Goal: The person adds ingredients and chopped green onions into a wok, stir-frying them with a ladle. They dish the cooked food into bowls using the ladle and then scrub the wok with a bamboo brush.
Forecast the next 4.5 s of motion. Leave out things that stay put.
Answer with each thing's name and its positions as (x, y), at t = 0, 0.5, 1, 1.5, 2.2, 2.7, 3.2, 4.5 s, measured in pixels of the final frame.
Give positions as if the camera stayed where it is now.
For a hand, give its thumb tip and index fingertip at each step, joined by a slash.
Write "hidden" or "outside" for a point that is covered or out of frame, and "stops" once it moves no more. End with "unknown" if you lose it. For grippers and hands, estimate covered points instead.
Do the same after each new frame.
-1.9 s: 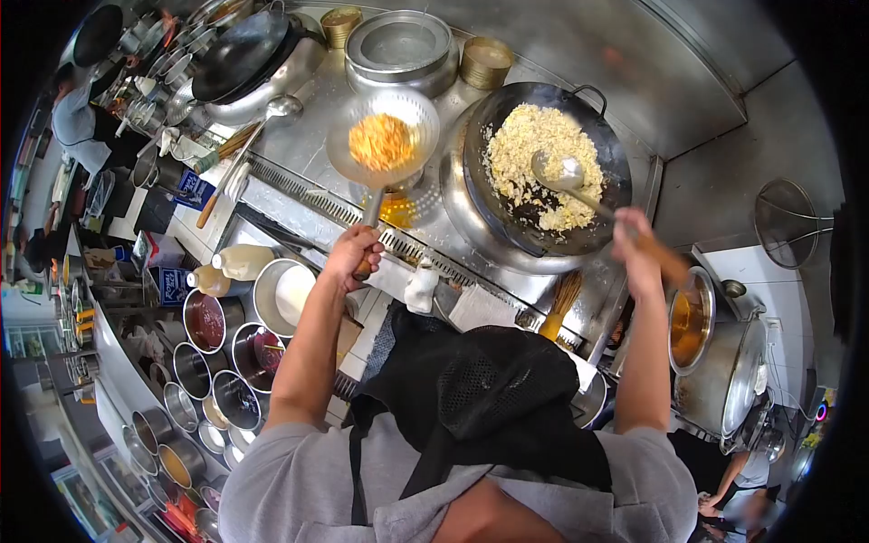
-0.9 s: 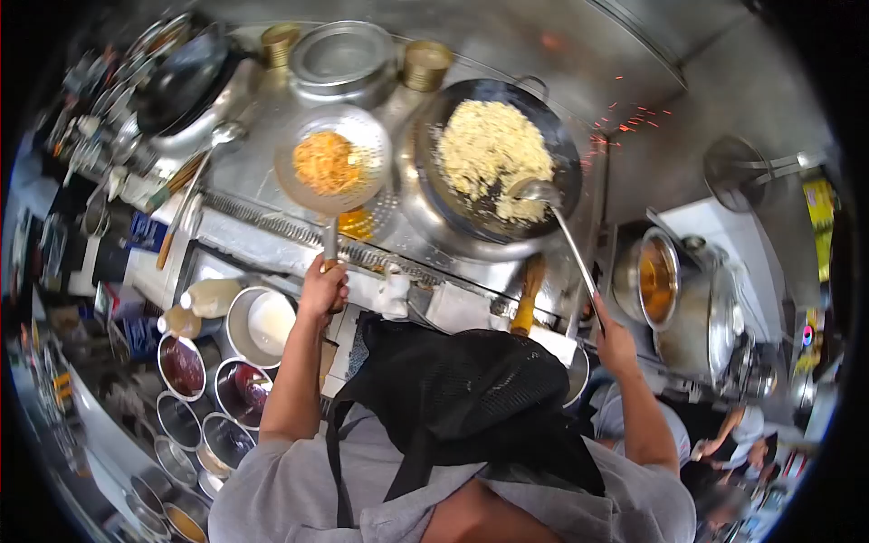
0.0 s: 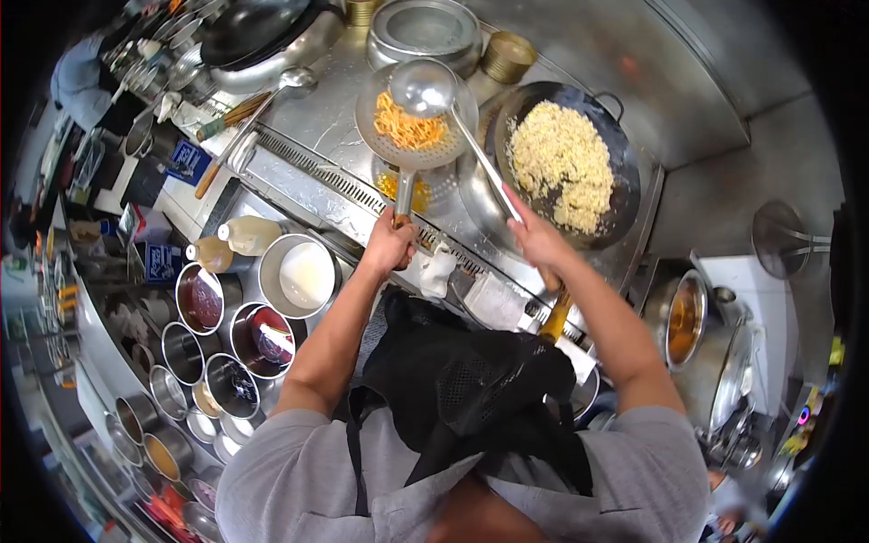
long steel ladle with wooden handle: (472, 144) (532, 129) (567, 160) (632, 223) (634, 236) (643, 208) (624, 226) (610, 291)
perforated steel skimmer with wooden handle: (413, 130) (417, 81) (404, 128) (547, 133) (544, 110) (523, 83) (461, 72) (412, 142)
black wok with loop handles: (563, 166) (563, 166) (563, 166) (563, 166) (563, 166) (563, 166) (563, 166) (577, 187)
orange shredded ingredients: (409, 122) (439, 79) (425, 122) (598, 151) (572, 169) (572, 169) (572, 169) hidden
egg fried rice: (562, 160) (562, 160) (562, 160) (562, 160) (562, 160) (562, 160) (562, 160) (565, 209)
left hand: (417, 228)/(411, 220) (404, 183)/(397, 182) (398, 230)/(393, 230) (493, 230)/(500, 180) (509, 227)/(506, 171) (497, 219)/(489, 154) (462, 191)/(454, 147) (587, 279)/(574, 271)
right hand: (511, 223)/(507, 189) (577, 238)/(581, 194) (563, 284)/(584, 243) (616, 286)/(624, 256) (610, 298)/(622, 272) (612, 300)/(639, 264) (626, 318)/(638, 278) (629, 400)/(634, 347)

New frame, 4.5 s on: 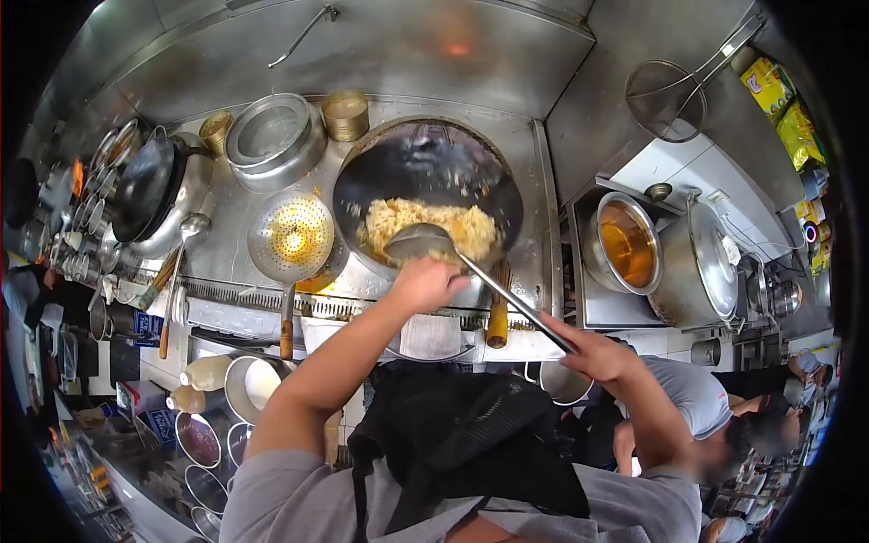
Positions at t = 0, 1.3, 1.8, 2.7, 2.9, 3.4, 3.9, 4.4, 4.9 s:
long steel ladle with wooden handle: (486, 278) (460, 183) (469, 193) (438, 206) (477, 233) (479, 266) (493, 215) (453, 182) (458, 184)
black wok with loop handles: (428, 201) (420, 181) (420, 181) (426, 178) (428, 185) (431, 188) (420, 180) stops
small folded white cloth: hidden (358, 328) (333, 304) (414, 257) (415, 261) (411, 270) (405, 259) (336, 337) (325, 323)
egg fried rice: (430, 225) (393, 185) (403, 186) (417, 191) (423, 203) (432, 205) (417, 187) (393, 184) (396, 186)
left hand: (464, 279)/(451, 278) (367, 335)/(352, 313) (335, 293)/(337, 284) (421, 234)/(425, 244) (422, 245)/(422, 250) (418, 259)/(418, 258) (410, 242)/(413, 249) (333, 317)/(337, 313) (330, 308)/(332, 303)
right hand: (570, 364)/(545, 313) (496, 258)/(484, 223) (502, 260)/(488, 231) (471, 269)/(462, 223) (536, 301)/(516, 257) (543, 338)/(523, 298) (548, 289)/(529, 250) (490, 243)/(480, 208) (492, 253)/(482, 223)

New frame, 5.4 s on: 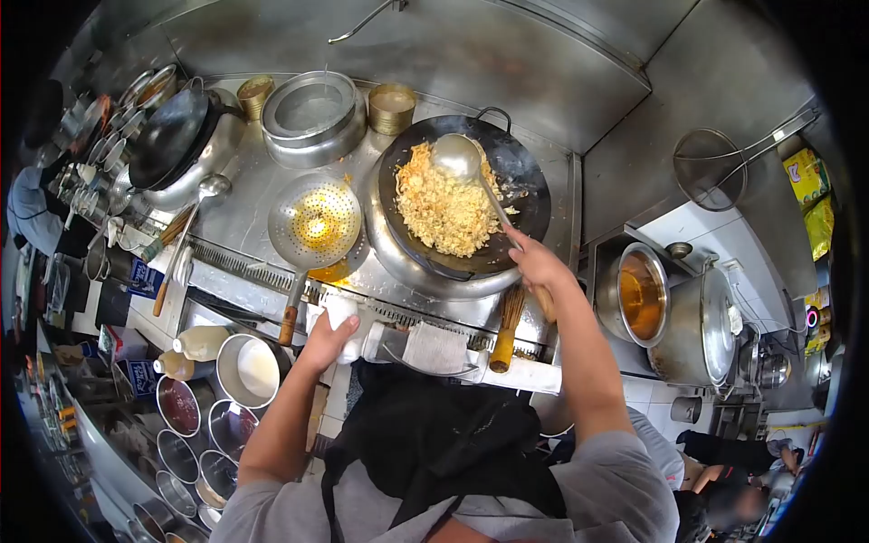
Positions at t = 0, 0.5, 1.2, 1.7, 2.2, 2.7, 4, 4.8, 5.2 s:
long steel ladle with wooden handle: (493, 201) (526, 201) (529, 289) (524, 280) (554, 211) (496, 223) (486, 233) (527, 210) (508, 268)
black wok with loop handles: (464, 195) (464, 195) (447, 259) (457, 214) (465, 197) stops
small folded white cloth: (341, 320) (407, 294) (400, 348) (429, 289) (301, 312) (226, 356) (301, 447) (416, 301) (442, 275)
egg fried rice: (445, 204) (446, 196) (457, 241) (473, 181) (454, 197) (454, 197) (444, 217) (451, 209) (460, 222)
left hand: (354, 312)/(351, 307) (405, 267)/(412, 276) (416, 337)/(417, 328) (436, 280)/(435, 275) (319, 312)/(308, 302) (237, 347)/(210, 319) (318, 451)/(288, 434) (411, 271)/(424, 285) (453, 259)/(450, 261)
right hand: (513, 246)/(508, 222) (536, 258)/(540, 218) (573, 390)/(566, 340) (554, 383)/(553, 338) (552, 278)/(562, 240) (511, 300)/(513, 268) (532, 283)/(516, 263) (526, 260)/(535, 223) (558, 345)/(538, 299)

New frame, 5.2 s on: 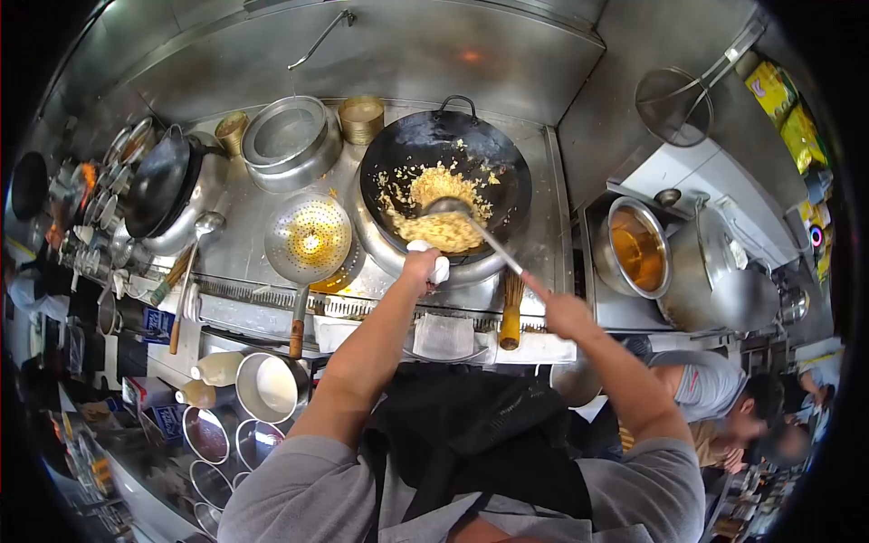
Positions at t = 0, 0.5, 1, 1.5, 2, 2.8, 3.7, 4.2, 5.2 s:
long steel ladle with wooden handle: (492, 242) (502, 281) (520, 287) (506, 273) (556, 133) (481, 188) (509, 245) (451, 210) (500, 248)
black wok with loop handles: (445, 187) (444, 203) (450, 206) (445, 199) (447, 182) (458, 186) (458, 186) (449, 180) (435, 233)
small folded white cloth: (432, 262) (423, 273) (423, 272) (426, 268) (430, 260) (279, 388) (354, 322) (433, 260) (405, 328)
egg fried rice: (439, 208) (443, 226) (451, 221) (435, 211) (446, 189) (446, 189) (449, 191) (447, 194) (450, 168)
left hand: (440, 245)/(438, 248) (429, 256)/(432, 258) (431, 255)/(434, 256) (432, 251)/(437, 255) (436, 242)/(437, 247) (270, 375)/(271, 367) (345, 300)/(355, 303) (435, 232)/(441, 246) (416, 317)/(413, 301)
right hand: (556, 309)/(527, 267) (568, 350)/(550, 304) (583, 360)/(569, 319) (572, 345)/(557, 298) (582, 254)/(574, 208) (501, 243)/(492, 215) (538, 296)/(521, 271) (491, 279)/(477, 233) (557, 325)/(539, 286)

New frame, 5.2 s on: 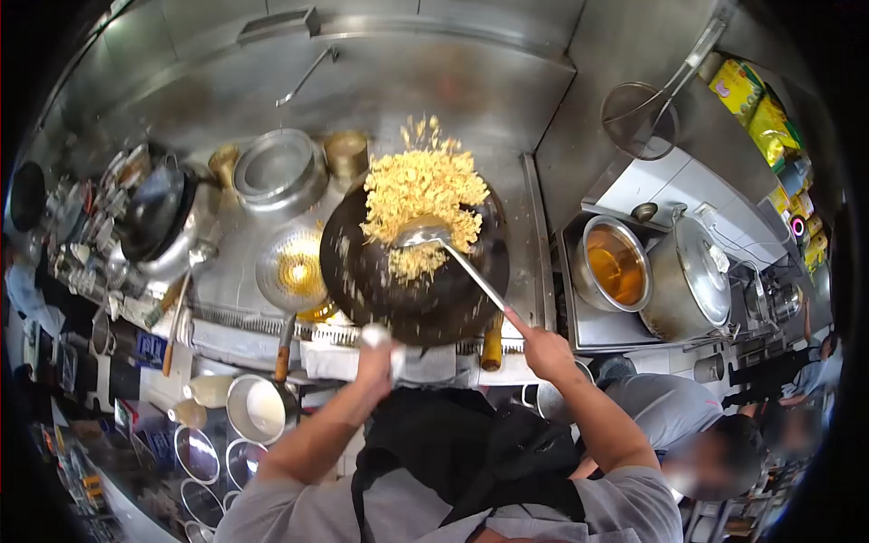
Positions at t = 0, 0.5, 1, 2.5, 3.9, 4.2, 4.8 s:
long steel ladle with wooden handle: (472, 271) (505, 233) (466, 216) (457, 226) hidden hidden hidden
black wok with loop handles: (414, 261) (418, 223) stops
small folded white cloth: (386, 350) (358, 394) (277, 392) (336, 368) stops
egg fried rice: (424, 198) (407, 225) stops
left hand: (395, 339)/(393, 325) (354, 373)/(364, 374) (273, 378)/(278, 371) (349, 396)/(315, 383) outside outside outside
right hand: (532, 343)/(511, 306) (535, 279)/(518, 246) (497, 286)/(481, 256) (484, 274)/(467, 254) outside outside outside

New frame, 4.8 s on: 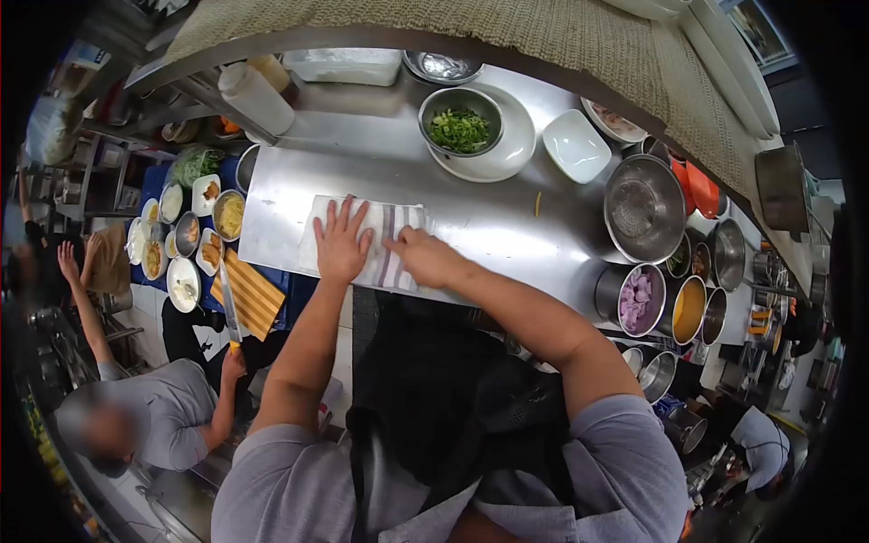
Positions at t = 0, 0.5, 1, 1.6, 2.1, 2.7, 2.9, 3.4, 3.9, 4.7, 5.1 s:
small round steel bowl: (460, 122) (460, 123) (370, 154) (416, 173) (503, 506) outside outside outside outside (512, 161) (592, 323)
round white plate: (485, 134) (485, 136) (390, 167) (370, 170) stops
square white bowl: (577, 145) (576, 146) (507, 209) (478, 214) stops
chopped green onions: (460, 130) (458, 130) (373, 160) (417, 170) (507, 457) outside outside outside stops
left hand: (370, 229)/(366, 201) (439, 153)/(418, 136) (344, 190)/(334, 169) (379, 167)/(376, 154) (499, 474)/(529, 469) outside outside outside outside (492, 150)/(487, 150) (591, 470)/(594, 467)
right hand: (411, 261)/(391, 240) (550, 169)/(559, 154) (498, 262)/(501, 238) (516, 302)/(535, 266) (484, 540)/(500, 535) outside outside outside outside (507, 490)/(515, 477) (546, 536)/(551, 529)

